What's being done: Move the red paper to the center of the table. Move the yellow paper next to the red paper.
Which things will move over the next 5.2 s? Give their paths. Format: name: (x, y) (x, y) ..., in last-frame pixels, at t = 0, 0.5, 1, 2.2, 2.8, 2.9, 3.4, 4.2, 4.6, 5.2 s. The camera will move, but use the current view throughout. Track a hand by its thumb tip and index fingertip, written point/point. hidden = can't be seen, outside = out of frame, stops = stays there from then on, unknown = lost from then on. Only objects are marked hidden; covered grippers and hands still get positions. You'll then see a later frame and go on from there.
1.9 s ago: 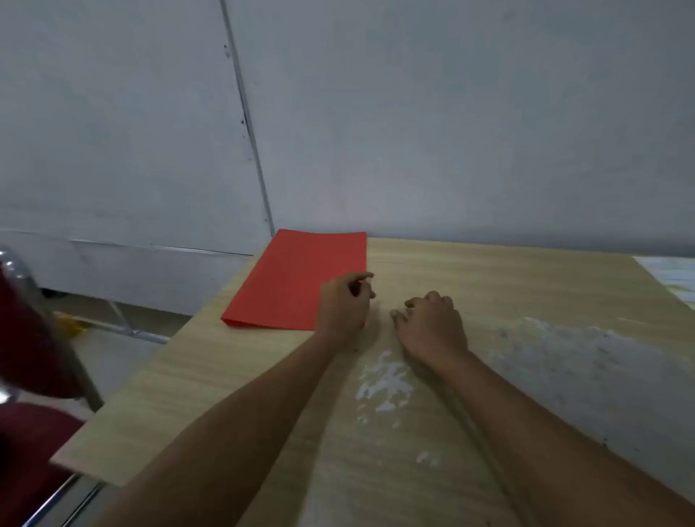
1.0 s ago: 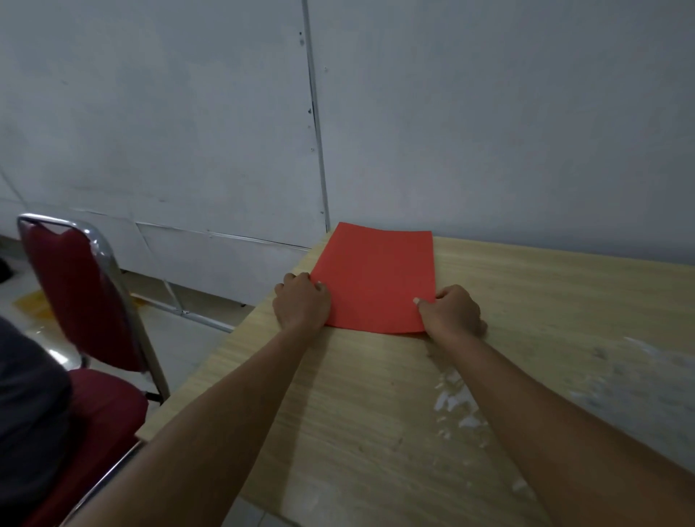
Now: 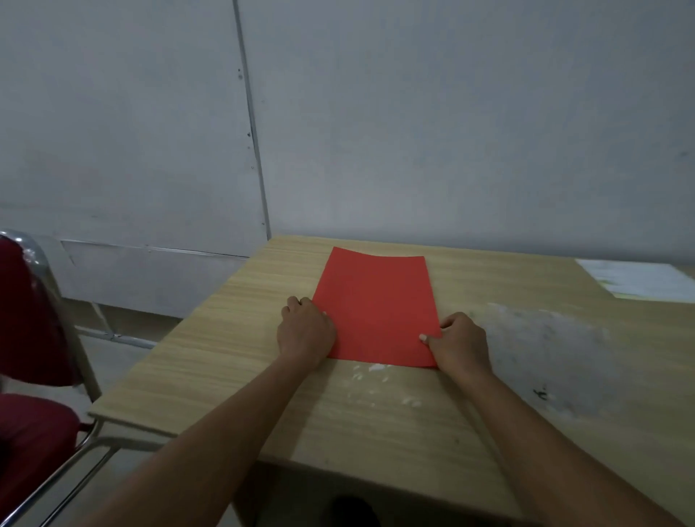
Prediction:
red paper folder: (377, 305) (420, 322) (419, 322) (410, 318) stops
yellow sheet of labels: (641, 280) (641, 280) (641, 280) (641, 280) (641, 280) (641, 280) (641, 284) (627, 291) (602, 310) (569, 332)
left hand: (324, 312)/(310, 310) (365, 328)/(348, 324) (387, 327)/(372, 308) (537, 315)/(527, 330) (604, 303)/(602, 302) (603, 300)/(602, 299) (620, 287)/(600, 279) (606, 302)/(588, 297) (574, 323)/(556, 313) (541, 349)/(526, 313)
right hand: (423, 337)/(443, 331) (473, 357)/(494, 355) (465, 350)/(481, 331) (570, 327)/(572, 320) (645, 307)/(651, 306) (651, 304)/(658, 303) (684, 294)/outside (662, 307)/outside (633, 329)/(674, 333) (602, 357)/(634, 352)

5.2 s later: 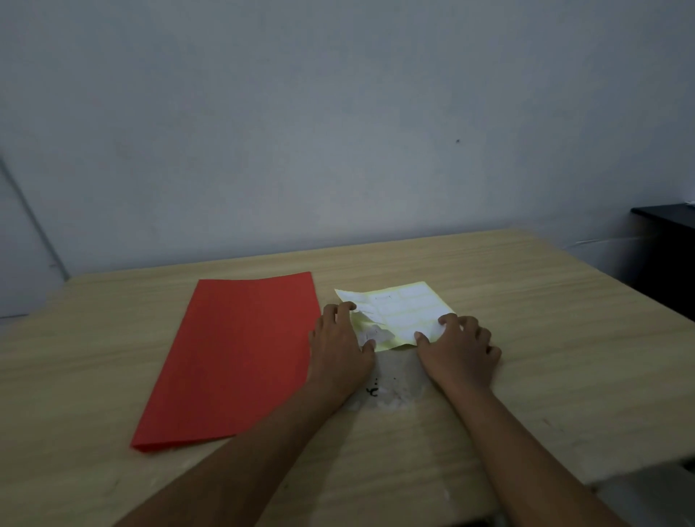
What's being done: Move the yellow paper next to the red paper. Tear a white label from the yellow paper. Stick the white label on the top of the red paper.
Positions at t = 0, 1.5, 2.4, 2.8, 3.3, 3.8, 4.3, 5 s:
white label sticker: hidden (392, 302) (402, 285) (392, 265) (302, 270) (288, 281) stops
left hand: (371, 342)/(355, 310) (391, 319)/(378, 300) (394, 318)/(367, 277) (358, 279)/(365, 284) (288, 262)/(283, 270) (275, 280)/(272, 275) stops
right hand: (421, 333)/(444, 320) (387, 305)/(397, 291) (414, 283)/(413, 285) (401, 264)/(398, 264) (315, 265)/(311, 261) (301, 276)/(302, 271) stops

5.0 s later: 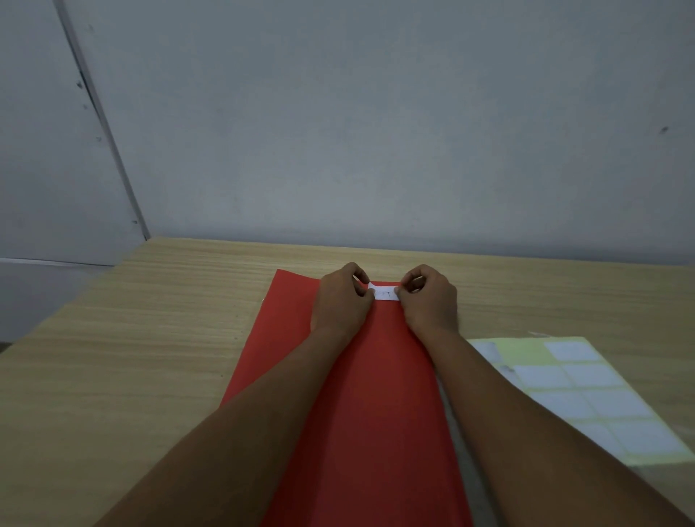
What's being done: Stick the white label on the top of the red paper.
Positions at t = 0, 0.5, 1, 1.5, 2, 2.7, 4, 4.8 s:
left hand: (370, 293)/(368, 286) (368, 292)/(372, 280) (367, 289)/(371, 287) (373, 286)/(365, 301) (365, 287)/(358, 296) (367, 294)/(373, 296) (360, 291)/(373, 282) (362, 288)/(368, 286)
right hand: (402, 292)/(403, 288) (406, 297)/(405, 287) (390, 288)/(407, 282) (387, 286)/(408, 281) (404, 287)/(410, 280) (389, 291)/(405, 279) (390, 285)/(407, 281) (400, 286)/(411, 278)

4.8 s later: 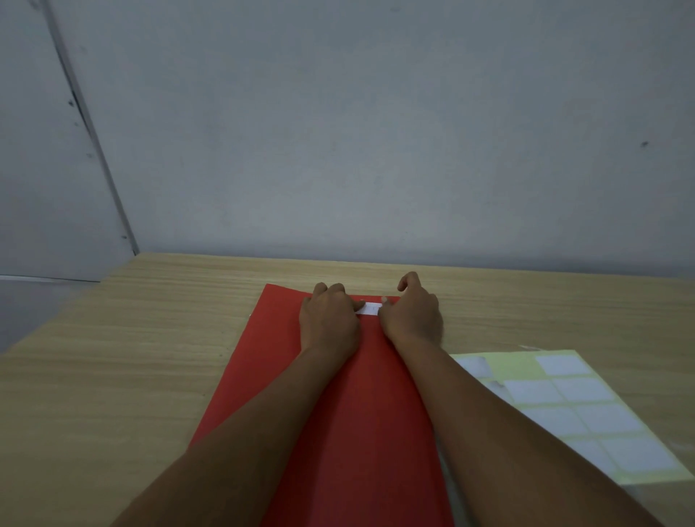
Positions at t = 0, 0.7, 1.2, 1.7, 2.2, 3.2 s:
right hand: (389, 299)/(400, 291) (376, 310)/(396, 289) (377, 311)/(396, 289) (385, 300)/(405, 288) (393, 304)/(404, 288) (395, 294)/(400, 289)

